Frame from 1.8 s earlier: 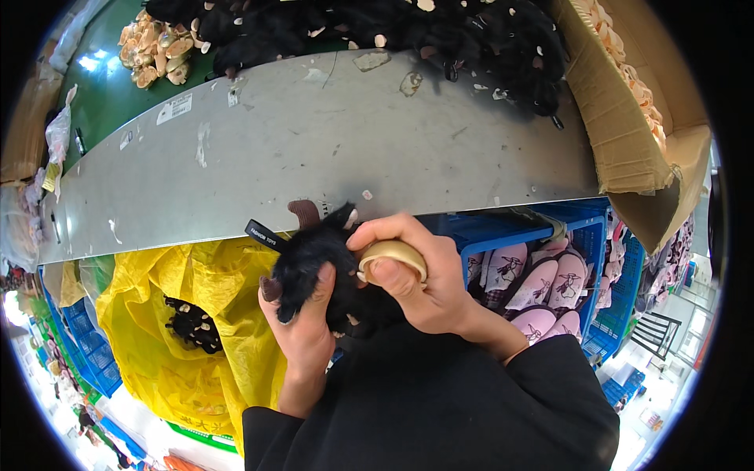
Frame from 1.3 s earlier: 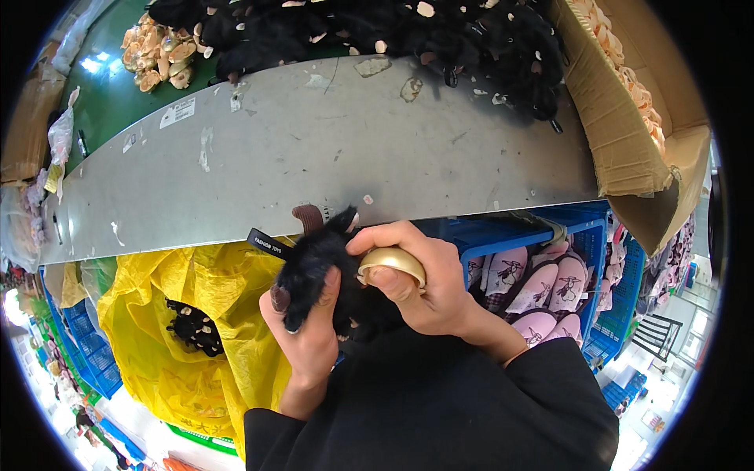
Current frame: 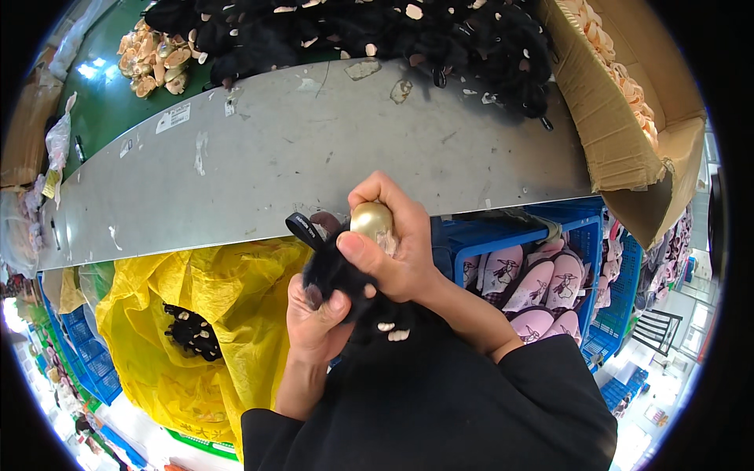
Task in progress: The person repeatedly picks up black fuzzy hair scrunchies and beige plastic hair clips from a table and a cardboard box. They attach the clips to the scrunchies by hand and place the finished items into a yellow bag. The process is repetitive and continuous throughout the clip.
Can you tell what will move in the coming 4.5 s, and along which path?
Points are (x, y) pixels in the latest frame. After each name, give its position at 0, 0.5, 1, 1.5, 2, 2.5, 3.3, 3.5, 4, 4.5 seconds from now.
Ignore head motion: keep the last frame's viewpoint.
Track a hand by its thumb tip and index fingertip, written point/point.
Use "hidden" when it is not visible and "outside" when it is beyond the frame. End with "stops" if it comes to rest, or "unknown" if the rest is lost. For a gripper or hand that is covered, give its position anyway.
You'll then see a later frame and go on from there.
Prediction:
black plush toy with horns: (339, 277) (313, 262) (321, 253) (320, 245) (322, 250) (326, 303) (318, 279) (349, 259) (353, 240) (344, 251)
gold plastic dome shell: (372, 224) (363, 263) (362, 242) (356, 228) (359, 261) (348, 330) hidden hidden hidden hidden
left hand: (336, 302)/(349, 260) (326, 275)/(321, 245) (332, 261)/(333, 252) (340, 246)/(325, 243) (339, 264)/(318, 253) (330, 319)/(305, 292) (319, 287)/(290, 259) (333, 308)/(321, 212) (339, 251)/(325, 215) (340, 261)/(319, 246)
right hand: (335, 245)/(354, 216) (350, 288)/(350, 236) (326, 260)/(355, 217) (339, 231)/(351, 196) (365, 272)/(348, 206) (355, 350)/(351, 306) (339, 301)/(345, 272) (379, 268)/(374, 258) (615, 58)/(617, 57) (596, 80)/(600, 79)

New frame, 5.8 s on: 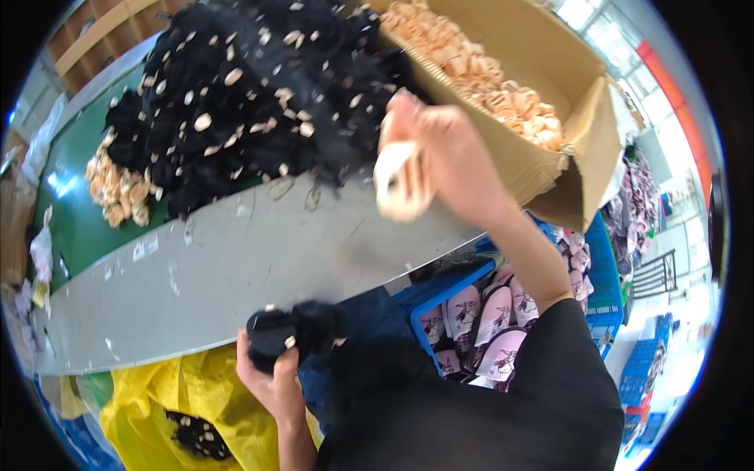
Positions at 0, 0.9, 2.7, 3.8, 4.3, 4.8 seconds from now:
black plush toy with horns: (289, 333) (268, 345) (256, 329) (281, 311) (171, 450) hidden
beige slotted plastic clip: (403, 180) (285, 329) (278, 338) hidden hidden hidden
left hand: (290, 348)/(271, 320) (298, 343)/(277, 330) (251, 335)/(248, 330) (299, 328)/(288, 334) (181, 468)/outside (197, 436)/(188, 433)
right hand: (401, 106)/(393, 155) (282, 334)/(284, 315) (262, 350)/(288, 320) (281, 262)/(281, 269) (157, 205)/(151, 196) (159, 194)/(142, 183)

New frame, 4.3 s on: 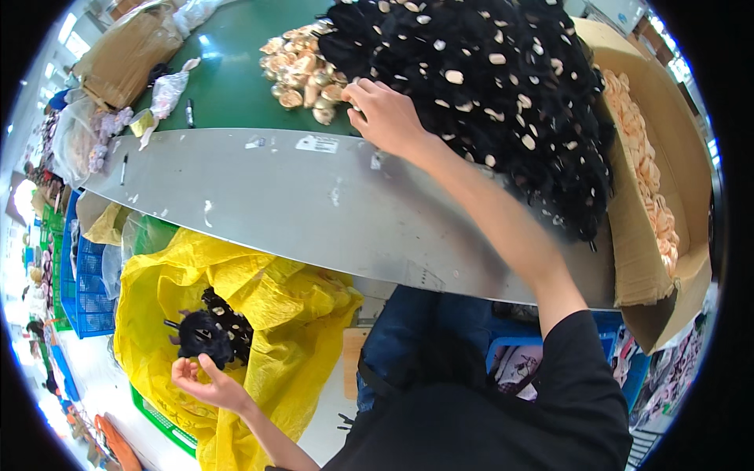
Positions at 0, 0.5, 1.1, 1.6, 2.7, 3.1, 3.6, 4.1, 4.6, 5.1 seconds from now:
gold shell with beige interior: hidden (341, 97) (436, 148) (419, 158) stops
gold plastic dome shell: hidden hidden (471, 149) hidden (496, 310) hidden hidden hidden hidden hidden
left hand: (199, 359)/(190, 360) (245, 340)/(239, 333) (383, 260)/(381, 254) (413, 272)/(410, 264) (454, 307)/(436, 287) (437, 307)/(436, 275) (417, 295)/(422, 262) (444, 311)/(427, 266) (427, 311)/(421, 277) (416, 293)/(419, 266)
right hand: (354, 115)/(353, 103) (350, 106)/(340, 87) (448, 150)/(453, 155) (505, 216)/(503, 240) (467, 311)/(471, 301) (465, 288)/(464, 305) (464, 286)/(461, 303) (461, 280)/(461, 294) (464, 282)/(461, 303) (458, 284)/(457, 304)

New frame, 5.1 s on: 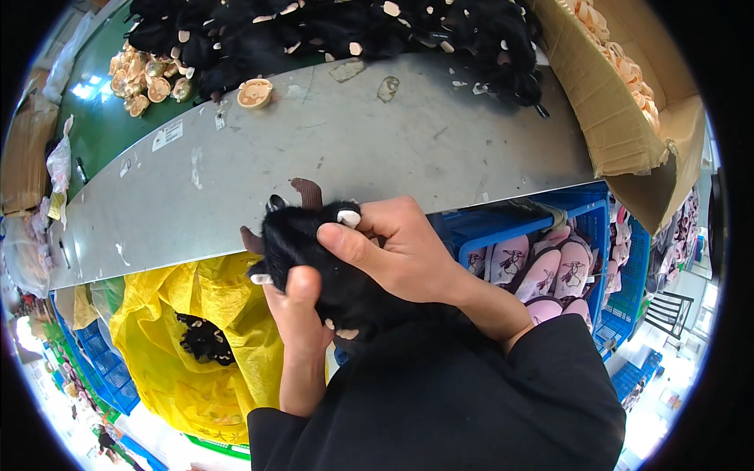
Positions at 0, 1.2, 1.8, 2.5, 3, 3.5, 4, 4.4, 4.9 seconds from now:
gold plastic dome shell: hidden hidden (394, 224) (362, 256) (367, 262) (361, 277) (323, 262) (359, 263) (340, 226)
black plush toy with horns: (318, 261) (329, 288) (307, 269) (293, 268) (294, 283) (289, 301) (288, 272) (312, 285) (318, 283)
left hand: (284, 262)/(294, 219) (348, 317)/(320, 250) (329, 270)/(284, 223) (311, 265)/(292, 231) (313, 289)/(292, 247) (318, 298)/(296, 272) (303, 278)/(298, 257) (298, 284)/(307, 258) (308, 319)/(312, 249)
right hand: (325, 234)/(349, 252) (341, 252)/(360, 252) (374, 190)/(365, 215) (338, 264)/(329, 229) (335, 277)/(330, 251) (330, 286)/(326, 257) (310, 303)/(298, 246) (323, 297)/(339, 251) (307, 252)/(318, 225)

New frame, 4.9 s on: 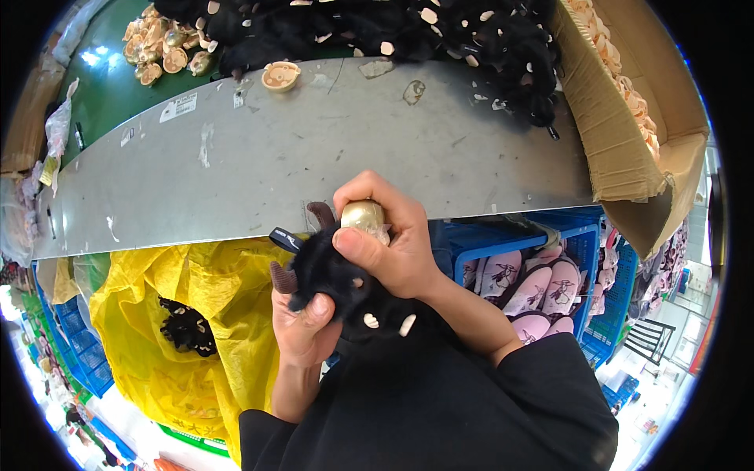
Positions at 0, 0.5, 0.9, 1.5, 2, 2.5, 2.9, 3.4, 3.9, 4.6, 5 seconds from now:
gold plastic dome shell: (364, 220) (355, 253) (355, 253) (343, 255) (358, 274) (373, 293) (389, 294) (386, 319) (392, 348) hidden hidden
black plush toy with horns: (335, 277) (313, 259) (318, 263) (314, 261) (327, 262) (337, 280) (353, 286) (355, 306) (361, 333) (356, 336) (313, 312)
left hand: (323, 314)/(326, 242) (321, 264)/(318, 239) (315, 256)/(320, 240) (319, 261)/(316, 249) (347, 268)/(319, 266) (355, 297)/(313, 292) (364, 292)/(342, 288) (366, 310)/(355, 302) (367, 364)/(351, 328) (374, 370)/(328, 348) (321, 322)/(301, 297)
right hand: (328, 244)/(340, 217) (359, 232)/(341, 231) (348, 256)/(344, 223) (324, 258)/(333, 223) (346, 245)/(339, 216) (392, 319)/(345, 260) (401, 314)/(345, 253) (400, 346)/(346, 267) (399, 368)/(373, 318) (378, 331)/(379, 328) (337, 342)/(345, 309)

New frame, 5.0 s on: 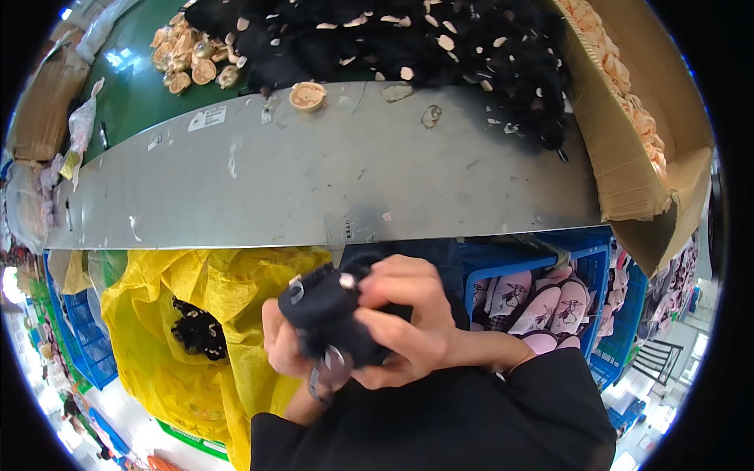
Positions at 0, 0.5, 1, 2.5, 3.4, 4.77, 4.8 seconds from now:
black plush toy with horns: (332, 316) (388, 258) (359, 245) (349, 253) (336, 268) (322, 252) (317, 245)
beige slotted plastic clip: hidden hidden hidden (406, 278) (391, 273) (350, 274) (341, 267)
left hand: (339, 326)/(321, 303) (383, 279)/(356, 219) (342, 258)/(331, 229) (364, 278)/(355, 251) (374, 281)/(359, 259) (325, 260)/(308, 244) (318, 257)/(303, 243)
right hand: (353, 345)/(363, 313) (476, 246)/(471, 227) (624, 137)/(622, 121) (395, 294)/(382, 249) (391, 286)/(369, 225) (341, 214)/(351, 247) (333, 229)/(349, 244)

